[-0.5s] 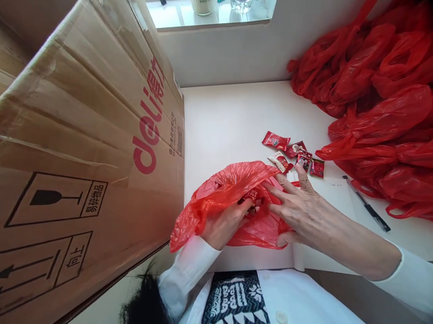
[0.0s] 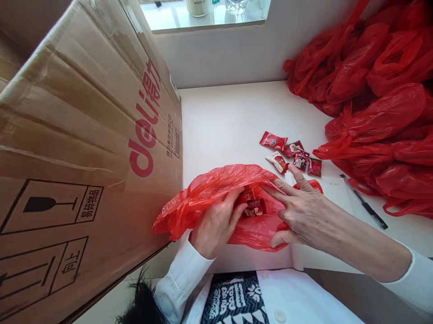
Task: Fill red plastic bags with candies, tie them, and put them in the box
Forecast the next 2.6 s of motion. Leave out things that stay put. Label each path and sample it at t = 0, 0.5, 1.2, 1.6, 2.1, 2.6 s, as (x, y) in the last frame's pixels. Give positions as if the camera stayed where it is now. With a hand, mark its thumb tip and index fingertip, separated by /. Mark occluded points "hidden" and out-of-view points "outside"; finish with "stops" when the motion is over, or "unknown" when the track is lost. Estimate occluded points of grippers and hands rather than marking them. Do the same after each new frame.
red plastic bag of candies: (233, 205) (232, 202) (245, 202) (244, 207) (248, 201) (252, 195)
left hand: (243, 204)/(245, 187) (210, 251)/(222, 235) (204, 189)/(200, 180) (210, 189)/(202, 181) unknown
right hand: (266, 243)/(281, 221) (283, 228)/(290, 231) (316, 163)/(310, 165) (285, 165)/(281, 161) (328, 163)/(321, 161) (309, 166)/(314, 164)

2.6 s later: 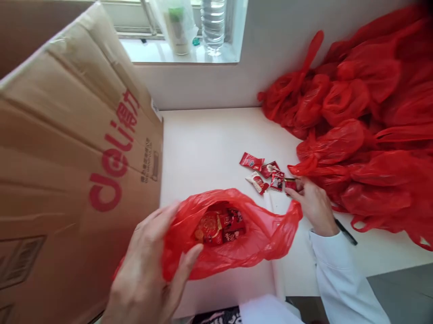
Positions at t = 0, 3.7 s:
red plastic bag of candies: (223, 232) outside
right hand: (286, 189)/(291, 186) (366, 275)/(385, 292)

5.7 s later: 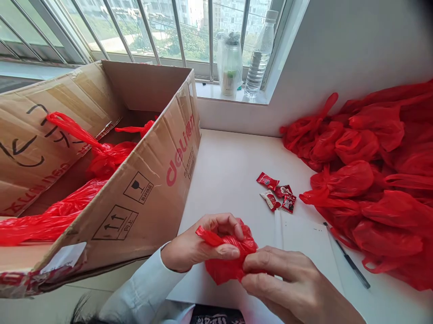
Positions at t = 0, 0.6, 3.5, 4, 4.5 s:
red plastic bag of candies: (230, 254) (221, 245) (140, 124) stops
red plastic bag of candies: (350, 178) (350, 178) (350, 178) (342, 171) (284, 166)
left hand: (246, 252)/(244, 242) (223, 252)/(232, 244) unknown
right hand: (251, 302)/(240, 304) (235, 236)/(220, 224) (318, 179)/(313, 169) (317, 178)/(322, 177) (306, 165)/(292, 160)

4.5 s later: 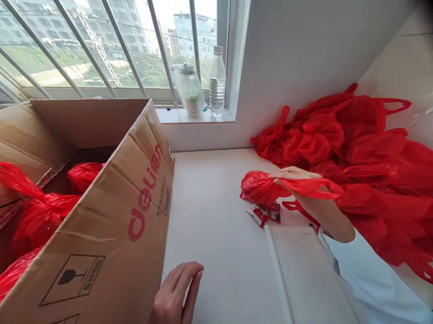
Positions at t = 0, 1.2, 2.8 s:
red plastic bag of candies: (262, 187) (214, 258) (219, 280)
left hand: (195, 280)/(203, 274) (186, 282)/(195, 276) outside/(210, 320)
right hand: (282, 182)/(269, 178) (255, 245)/(253, 246) (265, 238)/(266, 241)

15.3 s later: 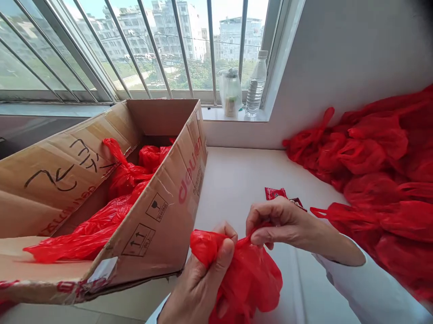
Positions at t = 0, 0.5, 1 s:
red plastic bag of candies: (245, 277) (246, 258) (244, 283)
left hand: (234, 240)/(234, 262) (256, 299)/(229, 290) (221, 255)/(238, 249)
right hand: (252, 236)/(250, 240) outside (231, 256)/(216, 247)

